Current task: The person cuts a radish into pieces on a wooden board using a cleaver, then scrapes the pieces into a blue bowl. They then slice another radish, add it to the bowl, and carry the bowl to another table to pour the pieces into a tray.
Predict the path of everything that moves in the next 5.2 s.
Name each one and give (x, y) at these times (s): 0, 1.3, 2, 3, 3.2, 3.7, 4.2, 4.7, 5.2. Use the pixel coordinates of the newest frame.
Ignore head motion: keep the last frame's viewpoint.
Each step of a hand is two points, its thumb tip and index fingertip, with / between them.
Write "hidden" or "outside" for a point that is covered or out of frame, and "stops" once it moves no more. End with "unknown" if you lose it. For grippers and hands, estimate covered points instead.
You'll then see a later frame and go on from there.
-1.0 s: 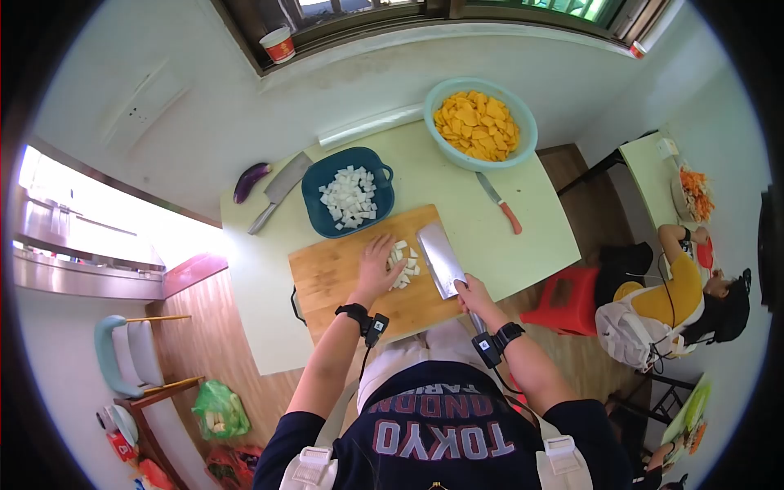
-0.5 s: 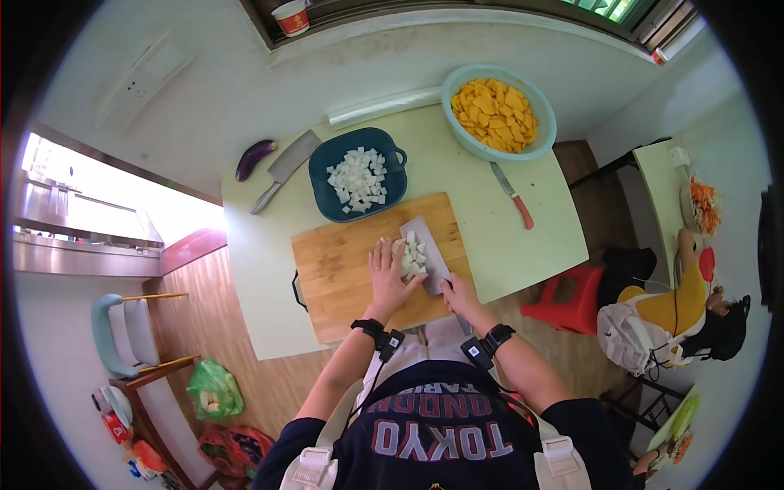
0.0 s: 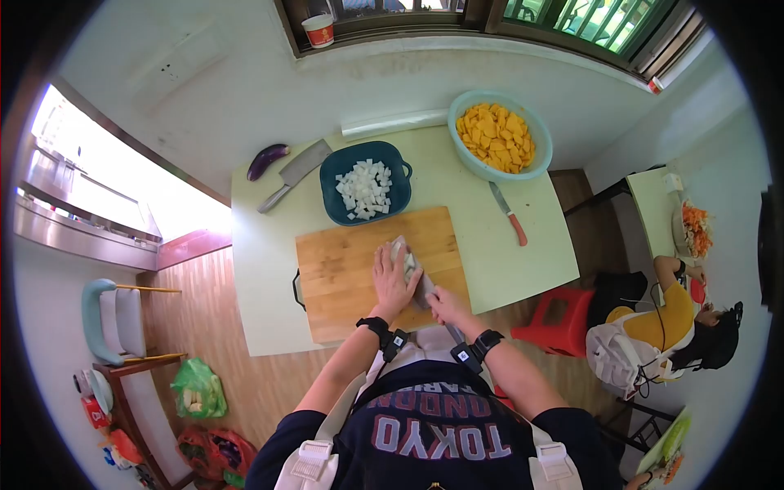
steel cleaver: (416, 276) (412, 207) (434, 273) (405, 281) (388, 283) (391, 259) (422, 222) (414, 270) (406, 271)
small pile of white radish pieces: (408, 262) (374, 187) hidden hidden hidden hidden hidden hidden hidden
left hand: (416, 269)/(404, 249) (365, 171)/(363, 165) (398, 276)/(388, 250) (388, 293)/(382, 272) (374, 292)/(363, 272) (374, 251)/(374, 225) (375, 193)/(376, 172) (330, 202)/(317, 207) (351, 218)/(352, 210)
right hand: (426, 294)/(431, 301) (425, 228)/(426, 231) (449, 292)/(451, 296) (426, 294)/(431, 295) (407, 296)/(410, 298) (407, 272)/(408, 276) (439, 242)/(438, 248) (441, 288)/(447, 275) (436, 289)/(437, 274)

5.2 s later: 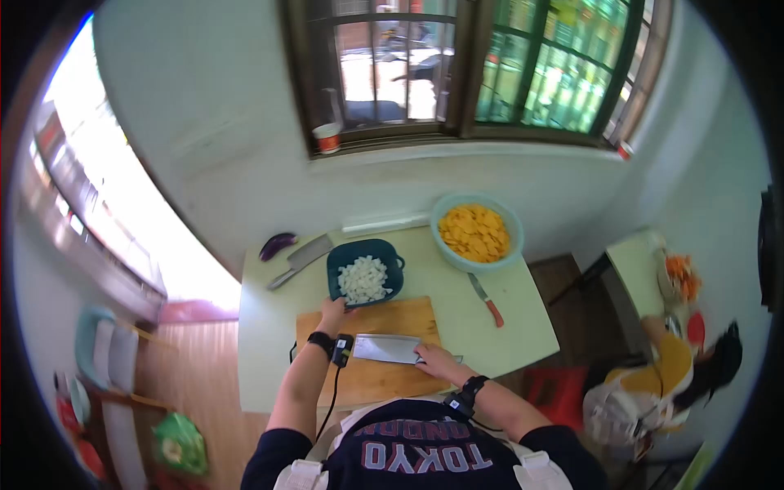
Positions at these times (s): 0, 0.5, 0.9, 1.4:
dark blue square bowl: (364, 272) (411, 305) (482, 315) (627, 283)
left hand: (345, 300)/(347, 294) (375, 330)/(372, 317) (457, 334)/(458, 334) (620, 297)/(619, 283)
right hand: (417, 364)/(418, 352) (432, 355)/(431, 336) (494, 362)/(502, 357) (603, 395)/(605, 387)

